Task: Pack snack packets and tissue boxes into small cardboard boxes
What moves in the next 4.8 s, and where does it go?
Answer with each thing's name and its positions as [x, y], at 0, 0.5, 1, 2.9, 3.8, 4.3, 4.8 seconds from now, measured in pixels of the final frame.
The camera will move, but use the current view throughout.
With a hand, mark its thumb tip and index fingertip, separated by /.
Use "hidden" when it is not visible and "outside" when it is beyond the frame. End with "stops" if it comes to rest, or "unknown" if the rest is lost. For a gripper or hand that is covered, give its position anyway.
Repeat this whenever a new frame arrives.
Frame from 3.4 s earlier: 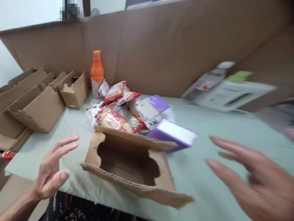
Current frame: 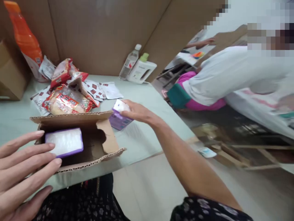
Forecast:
small cardboard box: hidden hidden [80, 154] [70, 152] [133, 140] [176, 87] [118, 93]
purple tissue pack: [120, 115] [169, 97] [110, 146] hidden hidden hidden hidden
right hand: [121, 113]/[120, 104] [134, 122]/[136, 86] [109, 153]/[106, 137] [104, 161]/[89, 134] [147, 154]/[143, 139] [169, 105]/[170, 100] [172, 93]/[190, 77]

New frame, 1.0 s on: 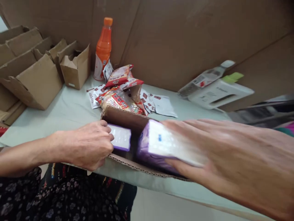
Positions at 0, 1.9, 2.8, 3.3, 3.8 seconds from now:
small cardboard box: [136, 142] [114, 140] [188, 155] outside [202, 100]
right hand: [163, 156]/[164, 140] [161, 159]/[145, 129] [199, 181]/[205, 162] [252, 141]/[255, 135] [267, 125]/outside

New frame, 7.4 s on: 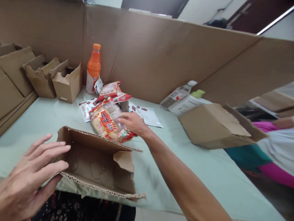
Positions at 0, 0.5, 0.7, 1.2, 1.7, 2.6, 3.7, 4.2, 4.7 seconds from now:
small cardboard box: [98, 165] [97, 172] [106, 174] [111, 163] [111, 163] [109, 158] outside outside outside
red and clear rice cracker bag: [109, 123] [106, 144] [104, 161] [98, 166] [112, 163] hidden hidden hidden hidden
orange and beige snack packet: [124, 107] [124, 107] [124, 107] [124, 107] [124, 107] [124, 107] [124, 107] [124, 107] [127, 116]

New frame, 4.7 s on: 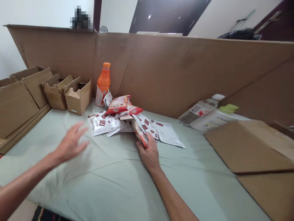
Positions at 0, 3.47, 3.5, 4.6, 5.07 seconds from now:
small cardboard box: [79, 97] [79, 97] [79, 97] [121, 139] [114, 139]
orange and beige snack packet: [140, 131] outside outside hidden [120, 129]
right hand: [138, 141]/[143, 131] outside/[149, 211] outside/[148, 215] unknown

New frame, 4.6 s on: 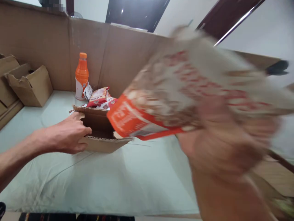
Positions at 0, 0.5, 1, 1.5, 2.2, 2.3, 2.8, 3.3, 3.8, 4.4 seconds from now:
small cardboard box: [101, 130] [94, 130] [95, 128] [98, 127] [97, 129] [97, 129] [94, 130] [99, 130] [100, 131] [98, 128]
orange and beige snack packet: hidden [98, 121] [102, 130] [105, 137] stops
white sachet with brown squares: [142, 115] [142, 115] [142, 115] [140, 119] [170, 91] [174, 82] [95, 133] [99, 133] stops
white sachet with brown squares: [132, 121] [132, 121] [132, 121] [132, 121] [132, 121] [132, 121] [132, 121] [125, 120] [119, 113] [94, 129]
left hand: [85, 139]/[85, 140] [66, 134]/[69, 142] [72, 139]/[85, 130] [77, 137]/[89, 140] [74, 141]/[89, 143] [75, 140]/[90, 141] [76, 144]/[90, 138] [78, 147]/[93, 139] [80, 149]/[93, 140] [73, 140]/[63, 116]

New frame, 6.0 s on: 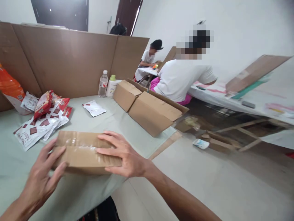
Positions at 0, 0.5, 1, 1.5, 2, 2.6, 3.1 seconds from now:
small cardboard box: [85, 152] [122, 106] [112, 99] [106, 106] stops
white sachet with brown squares: [94, 109] [94, 109] [94, 109] [89, 110] [61, 132] stops
small cardboard box: outside outside outside outside outside outside [34, 179]
left hand: [62, 161]/[67, 146] [98, 151]/[99, 142] [100, 157]/[99, 148] [102, 160]/[98, 152] [90, 179]/[90, 169] outside outside
right hand: [104, 168]/[96, 151] [126, 110]/[127, 106] [113, 101]/[118, 96] [88, 111]/[90, 110] [69, 129]/[69, 128] [85, 138]/[85, 132] [85, 137]/[83, 134]

